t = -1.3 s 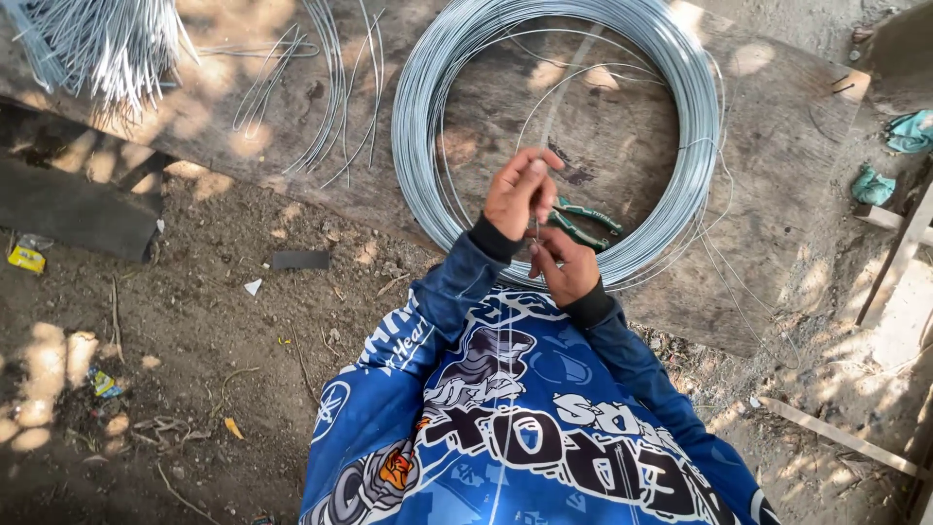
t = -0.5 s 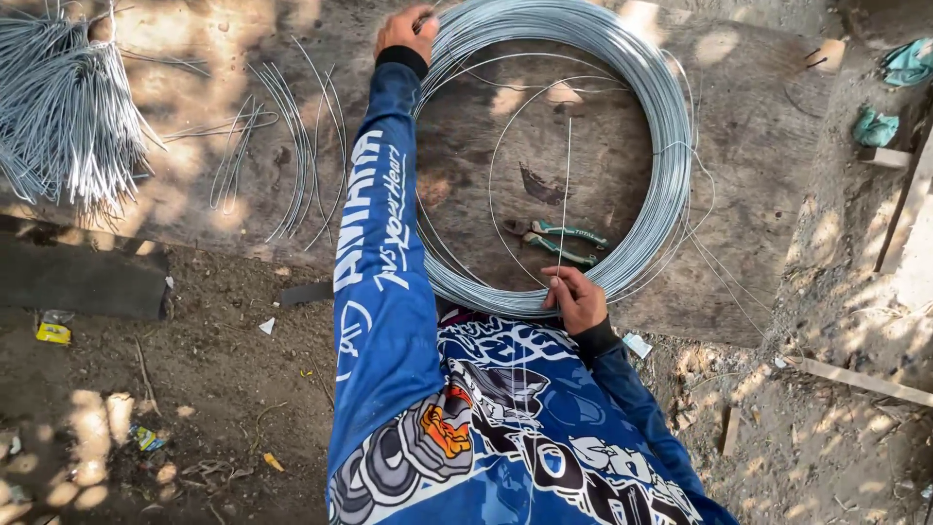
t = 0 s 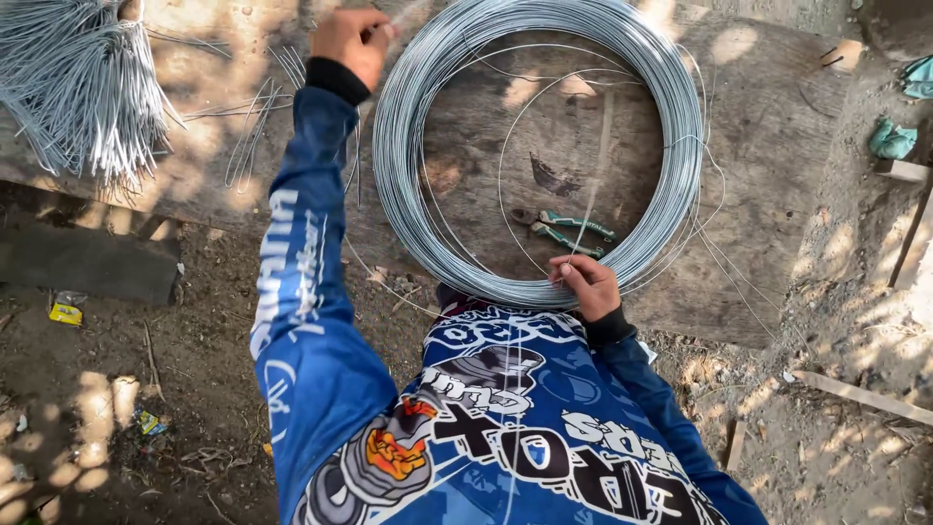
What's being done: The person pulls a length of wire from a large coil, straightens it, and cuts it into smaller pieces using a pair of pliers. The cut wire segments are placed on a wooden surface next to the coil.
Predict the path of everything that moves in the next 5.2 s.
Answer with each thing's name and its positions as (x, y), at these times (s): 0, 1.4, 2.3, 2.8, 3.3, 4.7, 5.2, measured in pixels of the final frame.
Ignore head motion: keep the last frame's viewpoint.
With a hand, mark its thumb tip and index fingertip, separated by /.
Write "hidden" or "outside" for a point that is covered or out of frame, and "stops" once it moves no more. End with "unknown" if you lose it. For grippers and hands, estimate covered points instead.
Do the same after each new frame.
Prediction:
short cut piece of wire: (599, 172) (568, 206) (597, 226) (591, 202) (596, 216) (534, 208) (541, 219)
free end strand of the wire coil: (413, 12) (592, 202) (622, 223) (645, 212) (635, 221) (536, 203) (544, 211)
left hand: (393, 26)/(395, 33) (517, 206)/(507, 214) (614, 242)/(623, 207) (579, 209)/(583, 194) (578, 215)/(583, 208) (675, 284)/(672, 275) (690, 294)/(676, 291)
right hand: (562, 267)/(552, 262) (704, 271)/(693, 247) (679, 256)/(674, 242) (685, 269)/(710, 248) (689, 273)/(712, 248) (667, 296)/(665, 288) (676, 313)/(666, 296)

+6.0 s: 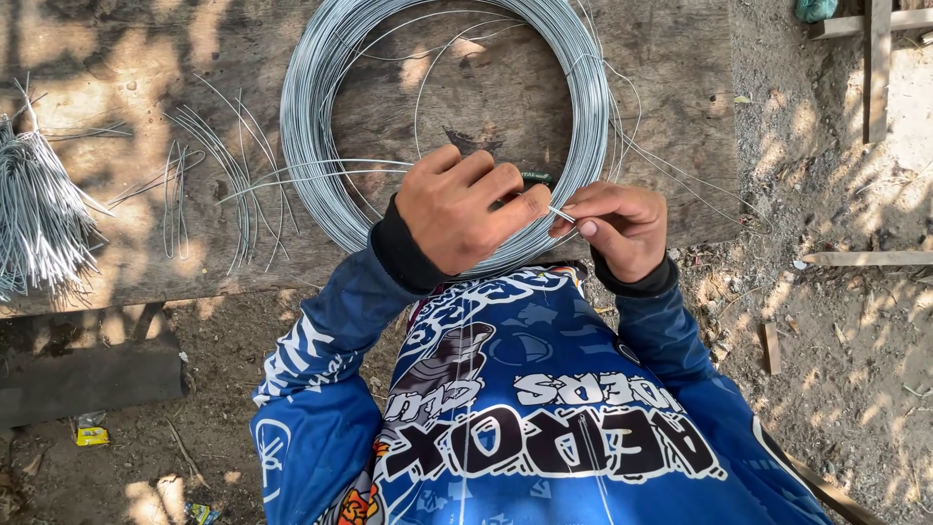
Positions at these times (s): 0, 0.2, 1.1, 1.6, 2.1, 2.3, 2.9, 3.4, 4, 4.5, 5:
green-handled pliers: (535, 178) (535, 178) (535, 178) (535, 178) (535, 178) (535, 178) (535, 178) (535, 178) (535, 178) (535, 178) (510, 178)
short cut piece of wire: (385, 171) (383, 168) (476, 130) (459, 127) (455, 113) (448, 104) (421, 117) (405, 122) (416, 126) (410, 145) (410, 145)
free end strand of the wire coil: (385, 162) (384, 158) (487, 115) (472, 104) (467, 93) (451, 86) (425, 101) (411, 102) (424, 105) (415, 85) (415, 82)
left hand: (530, 185)/(537, 193) (529, 181)/(536, 189) (346, 160)/(353, 154) (319, 164)/(338, 172) (332, 147)/(335, 149) (334, 128)/(335, 132) (333, 167)/(341, 165) (329, 162)/(330, 159) (335, 169)/(337, 163) (332, 172)/(335, 165) (333, 170)/(329, 171)
right hand: (578, 228)/(568, 216) (559, 225)/(565, 206) (648, 153)/(655, 153) (650, 143)/(654, 145) (632, 131)/(635, 137) (594, 129)/(595, 137) (535, 104)/(538, 104) (530, 105)/(534, 111) (536, 105)/(541, 113) (503, 162)/(518, 156) (497, 200)/(503, 188)

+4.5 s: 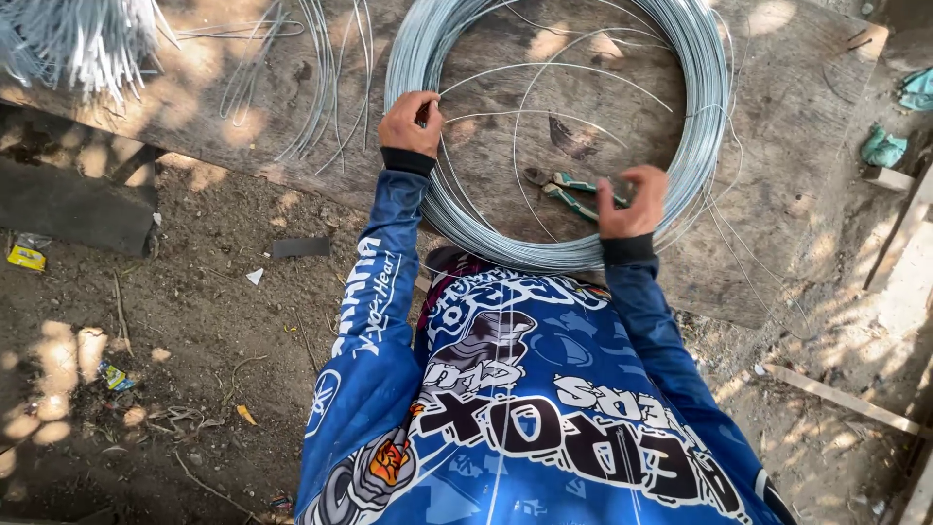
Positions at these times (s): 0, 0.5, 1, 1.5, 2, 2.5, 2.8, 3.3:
green-handled pliers: (569, 191) (561, 189) (562, 219) (557, 220) (561, 202) (567, 198) (552, 182) (520, 182)
free end strand of the wire coil: (557, 64) (566, 62) (665, 121) (681, 159) (671, 193) (665, 197) (639, 177) (607, 171)
left hand: (431, 105)/(437, 99) (437, 104)/(435, 103) (529, 114)/(529, 128) (536, 135)/(535, 136) (558, 154)/(556, 161) (557, 160)/(554, 165) (537, 153)/(531, 151) (508, 152)/(499, 147)
right hand: (604, 177)/(622, 178) (563, 206)/(575, 198) (544, 233)/(544, 225) (525, 260)/(545, 252) (539, 243)/(547, 234) (555, 236)/(556, 229) (534, 209)/(554, 195) (508, 211)/(512, 198)

